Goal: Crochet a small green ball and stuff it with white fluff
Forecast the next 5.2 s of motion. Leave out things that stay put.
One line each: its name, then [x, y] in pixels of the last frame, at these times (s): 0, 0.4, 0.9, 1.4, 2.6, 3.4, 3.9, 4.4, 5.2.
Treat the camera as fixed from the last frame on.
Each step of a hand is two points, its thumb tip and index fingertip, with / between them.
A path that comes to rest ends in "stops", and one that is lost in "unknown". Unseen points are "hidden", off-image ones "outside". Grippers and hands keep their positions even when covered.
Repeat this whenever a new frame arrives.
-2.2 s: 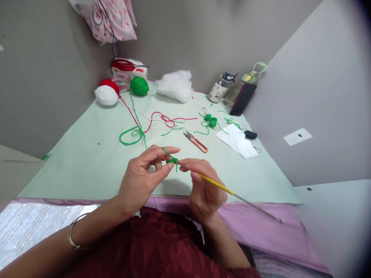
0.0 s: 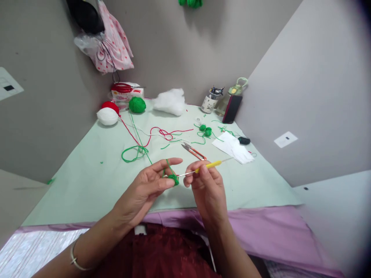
yellow-handled crochet hook: [209, 166] [209, 180] [197, 199] [213, 182] [216, 174] [221, 174] [223, 181] [221, 188] [226, 173]
small green crochet piece: [173, 180] [172, 175] [171, 177] [173, 173] [183, 180] [178, 179] [177, 179] [176, 177] [180, 173]
left hand: [177, 179]/[179, 161] [177, 171]/[172, 152] [181, 176]/[175, 154] [177, 167]/[178, 156] [186, 179]/[186, 161] [182, 177]/[183, 164] [180, 177]/[183, 165] [180, 176]/[182, 166] [184, 170]/[183, 157]
right hand: [201, 166]/[192, 172] [187, 174]/[178, 172] [181, 179]/[174, 173] [190, 174]/[184, 169] [196, 171]/[189, 173] [203, 173]/[192, 177] [200, 177]/[188, 181] [196, 179]/[185, 183] [204, 170]/[195, 174]

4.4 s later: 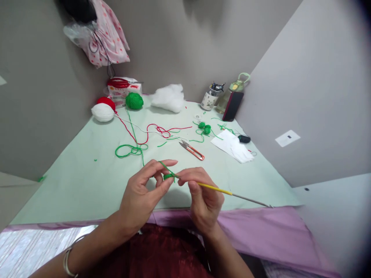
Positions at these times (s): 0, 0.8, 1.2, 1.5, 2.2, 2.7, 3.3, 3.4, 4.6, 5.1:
yellow-handled crochet hook: [216, 189] [222, 174] [203, 195] [208, 174] [215, 172] [215, 184] [215, 195] [198, 209] [210, 167] [215, 182]
left hand: [174, 175]/[177, 165] [178, 170]/[178, 155] [178, 168]/[181, 158] [178, 171]/[179, 156] [172, 173]/[174, 161] [169, 173]/[173, 162] [172, 176]/[174, 164] [174, 176]/[174, 160] [174, 172]/[175, 157] [169, 176]/[170, 161]
right hand: [190, 179]/[178, 183] [198, 170]/[189, 174] [184, 177]/[178, 170] [187, 168]/[179, 170] [195, 170]/[184, 172] [193, 177]/[182, 176] [186, 182]/[176, 176] [179, 185]/[170, 177] [196, 166]/[185, 171] [189, 180]/[179, 182]

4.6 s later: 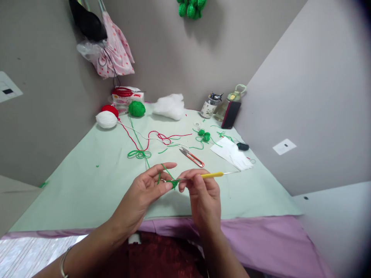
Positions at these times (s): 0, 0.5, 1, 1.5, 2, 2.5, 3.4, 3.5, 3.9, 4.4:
yellow-handled crochet hook: [210, 175] [215, 190] [208, 214] [196, 217] [206, 184] [211, 177] [208, 175] [209, 175] [184, 226] [194, 214]
small green crochet piece: [173, 184] [169, 183] [173, 194] [167, 184] [171, 186] [170, 184] [170, 183] [170, 184] [173, 184] [167, 181]
right hand: [196, 173]/[186, 179] [190, 187]/[180, 189] [184, 196]/[174, 190] [176, 194]/[169, 186] [185, 180]/[178, 180] [196, 176]/[186, 179] [192, 174]/[184, 178] [196, 174]/[185, 179] [174, 197]/[166, 190] [176, 190]/[168, 182]

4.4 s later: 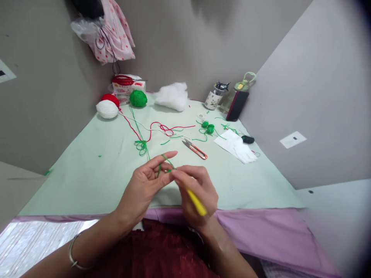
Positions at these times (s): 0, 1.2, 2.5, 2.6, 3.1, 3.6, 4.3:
yellow-handled crochet hook: [198, 204] [202, 206] [218, 173] [212, 191] [210, 178] [211, 168] [185, 211]
small green crochet piece: [170, 171] [176, 178] [172, 173] [171, 172] [175, 174] [178, 174] [174, 173]
right hand: [179, 180]/[172, 172] [184, 181]/[174, 176] [196, 171]/[185, 170] [186, 181]/[176, 175] [189, 171]/[180, 171] [193, 165]/[185, 167] [178, 183]/[169, 178]

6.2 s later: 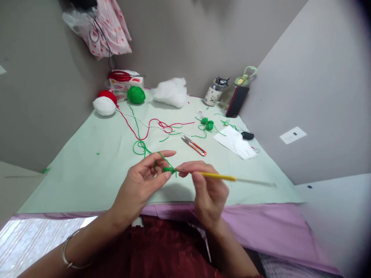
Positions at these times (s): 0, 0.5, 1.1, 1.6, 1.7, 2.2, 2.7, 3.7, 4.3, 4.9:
yellow-handled crochet hook: [218, 176] [216, 172] [211, 171] [217, 174] [198, 201] [211, 174] [211, 168] [208, 181] [213, 162] [211, 193]
small green crochet piece: [169, 170] [175, 173] [177, 170] [171, 169] [172, 170] [176, 170] [175, 170] [175, 170] [176, 169] [172, 171]
left hand: [172, 170]/[173, 154] [177, 170]/[177, 155] [179, 167]/[180, 153] [176, 169]/[177, 154] [178, 170]/[175, 153] [180, 168]/[178, 149] [178, 169]/[179, 153] [177, 167]/[176, 150] [177, 169]/[179, 154] [174, 166]/[178, 156]
right hand: [192, 173]/[182, 170] [196, 168]/[184, 171] [192, 165]/[183, 166] [191, 171]/[181, 169] [179, 179]/[170, 174] [185, 169]/[175, 167] [190, 163]/[183, 163] [182, 173]/[174, 167] [196, 161]/[186, 163] [187, 177]/[177, 171]

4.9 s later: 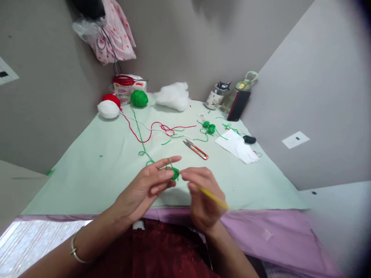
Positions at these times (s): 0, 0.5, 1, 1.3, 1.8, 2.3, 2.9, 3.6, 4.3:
yellow-handled crochet hook: [213, 198] [199, 205] [215, 166] [212, 196] [212, 180] [212, 173] [189, 207] [222, 185] [218, 189]
right hand: [189, 181]/[179, 175] [184, 181]/[177, 175] [201, 166]/[191, 170] [185, 182]/[177, 176] [190, 173]/[182, 172] [192, 168]/[185, 170] [178, 185]/[170, 179] [195, 175]/[188, 172] [192, 181]/[182, 176]

